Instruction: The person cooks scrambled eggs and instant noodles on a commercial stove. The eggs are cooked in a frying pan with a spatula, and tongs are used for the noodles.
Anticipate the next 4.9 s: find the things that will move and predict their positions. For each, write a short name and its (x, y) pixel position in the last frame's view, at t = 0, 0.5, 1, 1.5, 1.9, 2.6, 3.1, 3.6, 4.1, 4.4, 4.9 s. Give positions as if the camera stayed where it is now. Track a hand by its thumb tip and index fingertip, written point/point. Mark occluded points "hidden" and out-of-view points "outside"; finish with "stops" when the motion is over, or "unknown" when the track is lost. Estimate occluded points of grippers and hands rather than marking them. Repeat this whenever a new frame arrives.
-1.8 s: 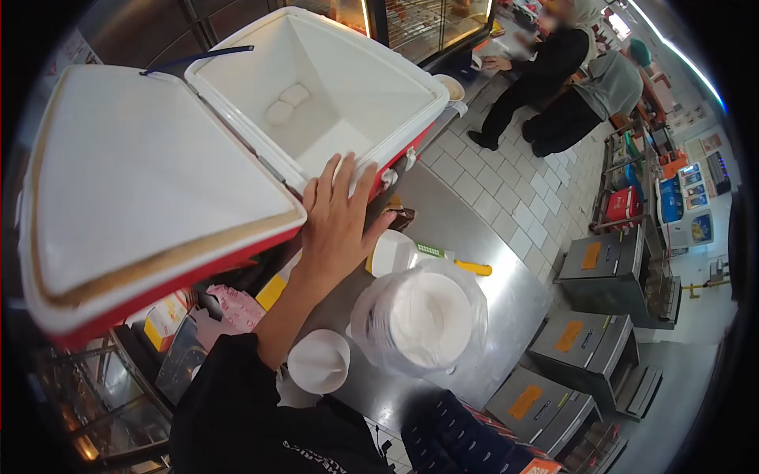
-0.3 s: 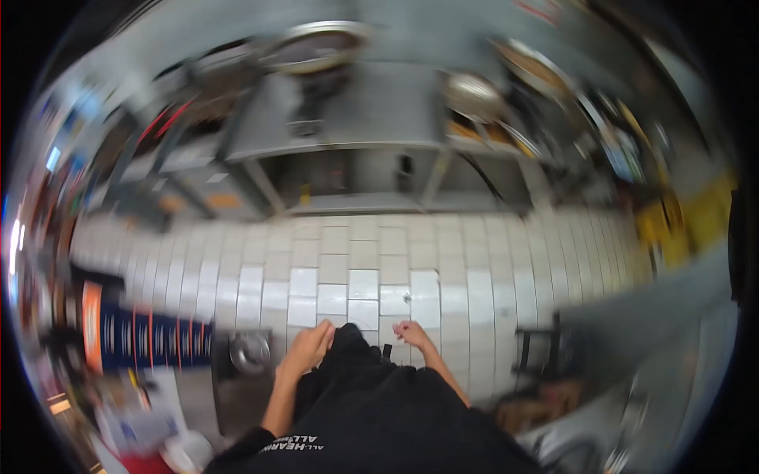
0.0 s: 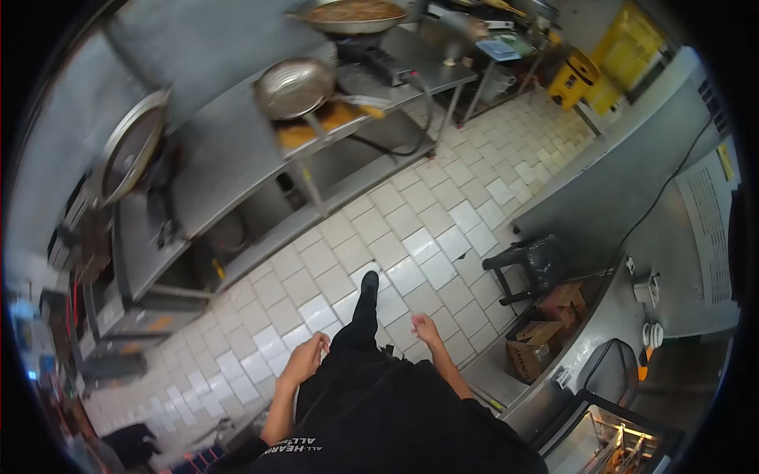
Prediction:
orange spatula: hidden (514, 10) (514, 10) (514, 10) (514, 10) (507, 2) (504, 3) (495, 0) outside (504, 4) outside
left hand: (327, 344)/(325, 345) (484, 181)/(482, 181) (516, 133)/(514, 137) (526, 85)/(525, 89) (541, 59)/(540, 61) (533, 35)/(531, 37) (513, 13)/(515, 16) stops
right hand: (413, 320)/(412, 324) (484, 372)/(476, 370) (524, 217)/(517, 221) (547, 109)/(545, 112) (537, 33)/(537, 35) (513, 9)/(514, 11) (506, 0)/(506, 1) outside outside (505, 1)/(503, 1) outside

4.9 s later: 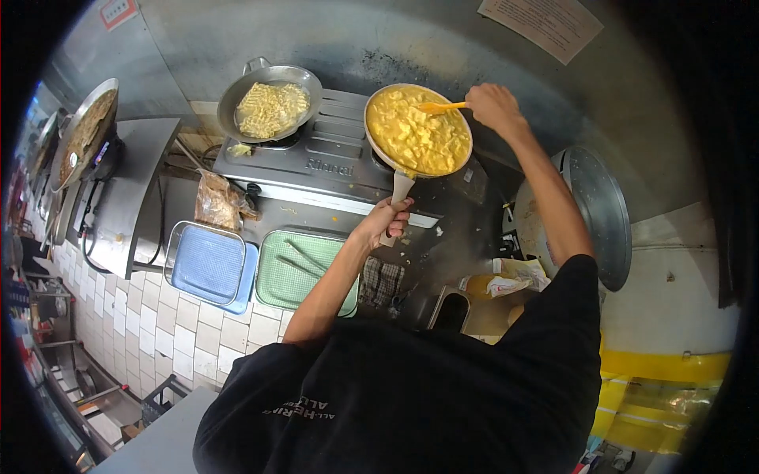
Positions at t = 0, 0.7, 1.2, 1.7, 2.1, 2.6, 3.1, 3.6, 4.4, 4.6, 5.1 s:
orange spatula: (449, 107) (457, 133) (448, 111) (468, 152) (467, 112) (457, 112) (445, 149) (431, 124) (433, 119) (412, 125) (398, 120)
right hand: (477, 106)/(476, 106) (471, 127)/(473, 125) (480, 107)/(479, 107) (486, 137)/(488, 130) (479, 108)/(480, 106) (465, 113)/(463, 109) (459, 147)/(454, 145) (459, 117)/(457, 117) (457, 104)/(458, 107) (437, 113)/(437, 112) (409, 112)/(411, 113)

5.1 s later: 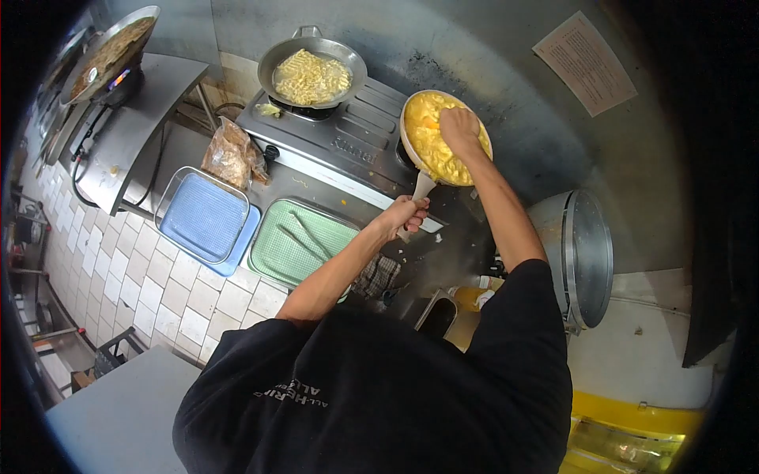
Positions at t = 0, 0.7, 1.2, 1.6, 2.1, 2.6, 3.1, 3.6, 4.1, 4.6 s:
orange spatula: (435, 124) (455, 106) (442, 122) (480, 131) (445, 150) (476, 156) (476, 158) (504, 139) (492, 127) (470, 111)
right hand: (449, 119)/(449, 121) (480, 104)/(481, 100) (453, 116)/(452, 111) (508, 127)/(506, 124) (460, 149)/(461, 151) (486, 153)/(489, 154) (491, 157)/(490, 160) (517, 139)/(515, 141) (505, 133)/(505, 135) (483, 120)/(482, 116)

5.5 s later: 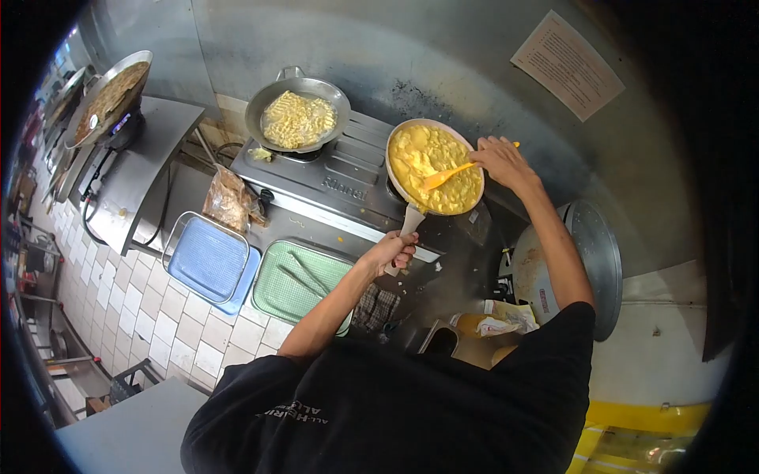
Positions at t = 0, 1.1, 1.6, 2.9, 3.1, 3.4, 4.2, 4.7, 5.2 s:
orange spatula: (457, 169) (435, 153) (470, 170) (465, 180) (475, 159) (460, 184) (473, 190) (472, 173) (467, 177)
right hand: (483, 165)/(476, 163) (448, 151)/(449, 152) (499, 166)/(500, 164) (476, 176)/(478, 176) (489, 164)/(490, 163) (471, 180)/(474, 181) (484, 184)/(485, 183) (493, 171)/(492, 172) (491, 173)/(493, 171)

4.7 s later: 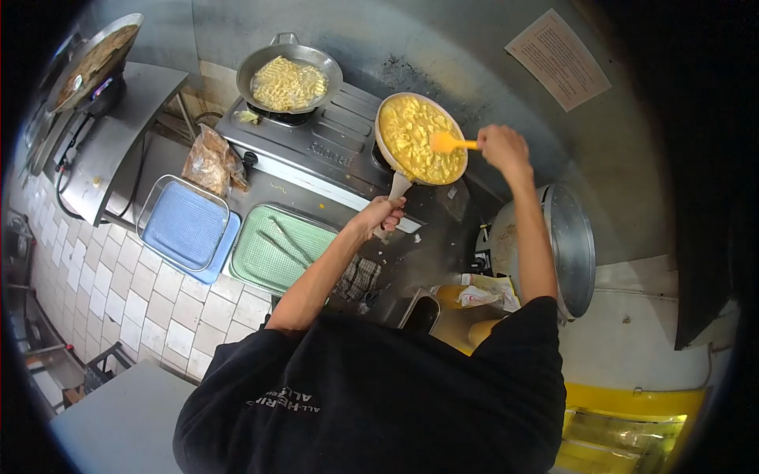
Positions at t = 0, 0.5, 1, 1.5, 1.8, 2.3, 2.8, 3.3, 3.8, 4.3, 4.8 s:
orange spatula: (463, 143) (458, 146) (440, 153) (450, 122) (448, 167) (447, 139) (462, 127) (470, 157) (468, 139) (461, 134) (457, 127)
right hand: (483, 143)/(481, 145) (482, 144)/(483, 143) (451, 151)/(453, 151) (476, 122)/(477, 121) (468, 157)/(470, 155) (462, 131)/(465, 132) (485, 124)/(486, 122) (485, 148)/(485, 144) (475, 141)/(476, 138) (468, 139)/(469, 135) (476, 131)/(475, 129)

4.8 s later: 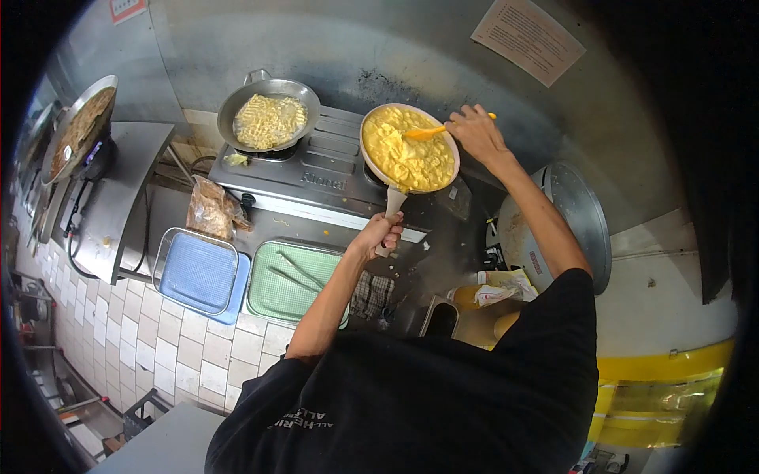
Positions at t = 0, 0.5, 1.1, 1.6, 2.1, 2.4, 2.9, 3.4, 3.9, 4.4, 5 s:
orange spatula: (438, 130) (462, 138) (445, 135) (436, 142) (426, 152) (423, 136) (420, 149) (464, 137) (430, 115) (392, 109) (414, 135)
right hand: (457, 130)/(456, 129) (467, 128)/(471, 131) (445, 137)/(443, 132) (453, 146)/(446, 140) (437, 154)/(435, 153) (444, 138)/(442, 137) (437, 143)/(437, 142) (475, 135)/(475, 139) (443, 118)/(441, 115) (405, 104)/(395, 105) (425, 123)/(420, 126)

